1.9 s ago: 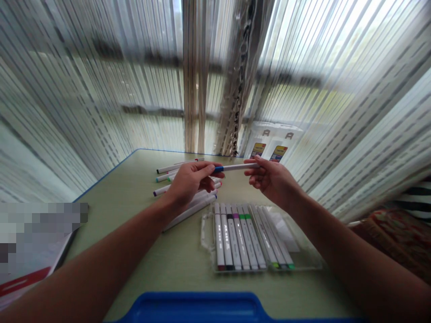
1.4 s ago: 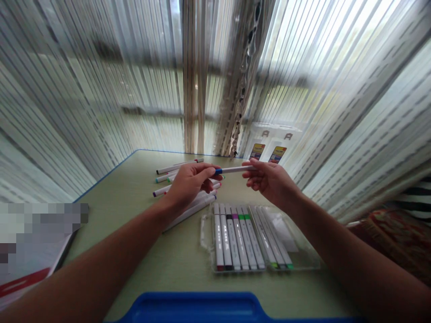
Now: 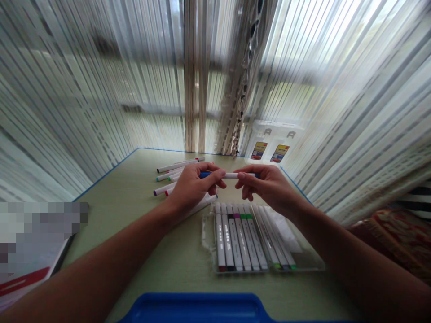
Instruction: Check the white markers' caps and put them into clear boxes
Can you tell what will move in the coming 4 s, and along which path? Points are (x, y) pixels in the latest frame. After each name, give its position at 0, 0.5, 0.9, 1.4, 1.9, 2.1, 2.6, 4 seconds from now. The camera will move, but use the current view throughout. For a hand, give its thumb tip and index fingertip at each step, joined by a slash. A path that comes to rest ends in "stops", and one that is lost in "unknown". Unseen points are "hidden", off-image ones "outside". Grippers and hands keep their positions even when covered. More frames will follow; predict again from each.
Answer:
white marker with blue cap: (228, 175) (225, 171) (229, 176) (231, 177) (228, 173) (227, 172) (236, 164) (253, 196)
left hand: (229, 172)/(226, 177) (224, 164)/(221, 174) (232, 175)/(229, 177) (231, 176)/(235, 175) (222, 162)/(226, 173) (225, 165)/(225, 174) (227, 169)/(225, 163) (260, 214)/(264, 192)
right hand: (237, 177)/(232, 177) (241, 170)/(235, 172) (240, 170)/(234, 175) (238, 176)/(232, 179) (240, 173)/(234, 173) (242, 171)/(237, 172) (249, 164)/(248, 165) (245, 189)/(232, 184)

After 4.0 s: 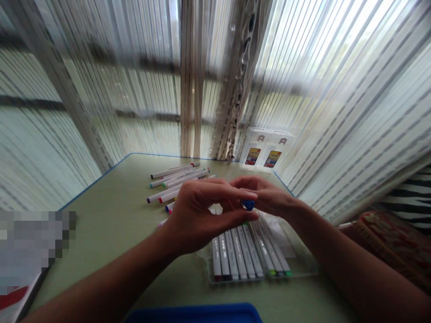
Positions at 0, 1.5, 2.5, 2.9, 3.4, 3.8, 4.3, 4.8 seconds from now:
white marker with blue cap: (248, 203) (234, 203) (241, 201) (253, 191) (283, 222) (281, 227) (278, 232) (276, 234)
left hand: (255, 221)/(259, 199) (227, 202)/(227, 203) (223, 186)/(225, 181) (230, 189)/(230, 177) (298, 285)/(300, 265) (297, 275)/(299, 266) (298, 276)/(298, 265) (296, 279)/(295, 270)
right hand: (241, 195)/(228, 190) (229, 215)/(226, 202) (229, 193)/(229, 194) (243, 179)/(238, 161) (272, 205)/(268, 193) (264, 214)/(262, 203) (267, 222)/(261, 210) (267, 224)/(262, 213)

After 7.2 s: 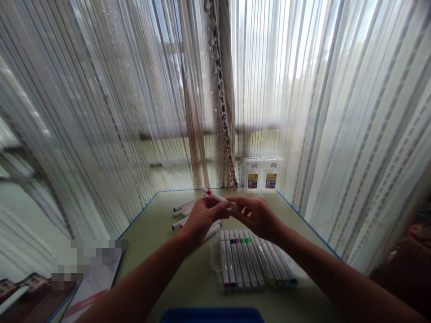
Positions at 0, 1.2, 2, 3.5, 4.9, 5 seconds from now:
white marker with red band: (219, 198) (225, 202) (229, 202) (229, 205) stops
left hand: (231, 203)/(230, 206) (215, 206)/(217, 204) (222, 214)/(225, 203) (225, 220)/(225, 207) (219, 209)/(225, 210) (219, 209)/(225, 209)
right hand: (229, 211)/(224, 203) (237, 201)/(236, 199) (243, 195)/(242, 195) stops

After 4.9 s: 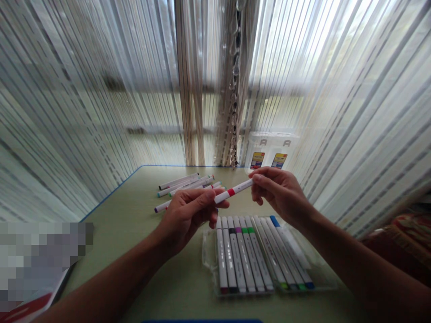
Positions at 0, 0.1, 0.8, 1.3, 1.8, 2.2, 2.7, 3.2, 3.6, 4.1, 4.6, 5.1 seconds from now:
white marker with red band: (234, 190) (234, 189) (233, 188) (232, 189) (232, 190) (228, 193) (232, 207) (233, 207) (226, 201) (221, 197) (220, 196) (224, 190)
left hand: (220, 193)/(227, 195) (220, 193)/(227, 193) (219, 192)/(223, 194) (221, 195)/(218, 197) (223, 198)/(221, 196) (221, 197)/(219, 196) (230, 212)/(227, 209) (229, 207)/(230, 210) (217, 195)/(218, 200) (209, 189)/(209, 195) (209, 188)/(208, 194) (214, 188)/(214, 191)
right hand: (252, 176)/(251, 179) (252, 176)/(251, 178) (252, 177)/(251, 181) (248, 182)/(248, 186) (247, 183)/(248, 187) (243, 190)/(240, 191) (232, 214)/(231, 211) (230, 213)/(230, 214) (236, 205)/(228, 201) (247, 201)/(233, 195) (248, 208)/(233, 194) (245, 189)/(237, 186)

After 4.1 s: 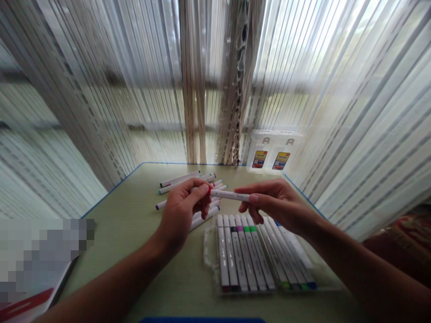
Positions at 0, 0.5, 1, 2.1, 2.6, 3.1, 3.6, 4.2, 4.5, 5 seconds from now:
white marker with red band: (223, 195) (222, 194) (227, 188) (229, 189) (234, 200) (236, 203) (231, 193) (228, 186) (231, 183) (236, 180)
left hand: (211, 186)/(211, 193) (211, 186)/(210, 191) (217, 186)/(217, 189) (220, 190)/(220, 190) (232, 206)/(230, 204) (233, 209)/(235, 204) (219, 191)/(221, 192) (209, 184)/(215, 187) (209, 184)/(217, 182) (217, 189)/(219, 180)
right hand: (250, 199)/(236, 193) (251, 206)/(236, 192) (248, 187)/(240, 184) (249, 186)/(244, 185) (236, 207)/(234, 203) (234, 212)/(234, 208) (242, 195)/(233, 190) (254, 179)/(245, 181) (259, 172)/(250, 174) (259, 170)/(252, 173)

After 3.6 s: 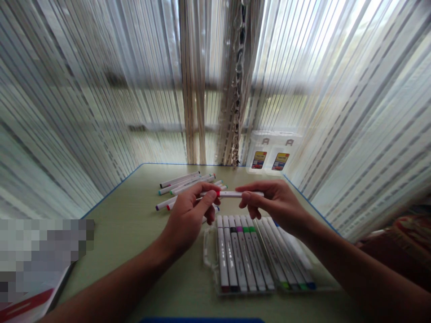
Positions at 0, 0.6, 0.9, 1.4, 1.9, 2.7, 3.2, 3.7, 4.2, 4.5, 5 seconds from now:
white marker with red band: (230, 194) (228, 187) (231, 183) (236, 181) (232, 184) (236, 194) (237, 204) (234, 198) (227, 192) (225, 190) (230, 184)
left hand: (218, 192)/(221, 193) (208, 185)/(214, 188) (209, 185)/(216, 182) (216, 190)/(219, 181) (211, 186)/(215, 187) (224, 195)/(221, 197) (233, 213)/(235, 207) (223, 198)/(225, 199) (213, 189)/(214, 191) (211, 187)/(211, 191) (208, 185)/(215, 186)
right hand: (241, 196)/(233, 190) (253, 179)/(244, 182) (258, 173)/(250, 175) (259, 171)/(252, 173) (259, 172)/(252, 177) (245, 192)/(238, 189) (233, 212)/(237, 207) (233, 203)/(234, 201) (246, 191)/(237, 189) (251, 187)/(237, 184) (257, 175)/(245, 176)

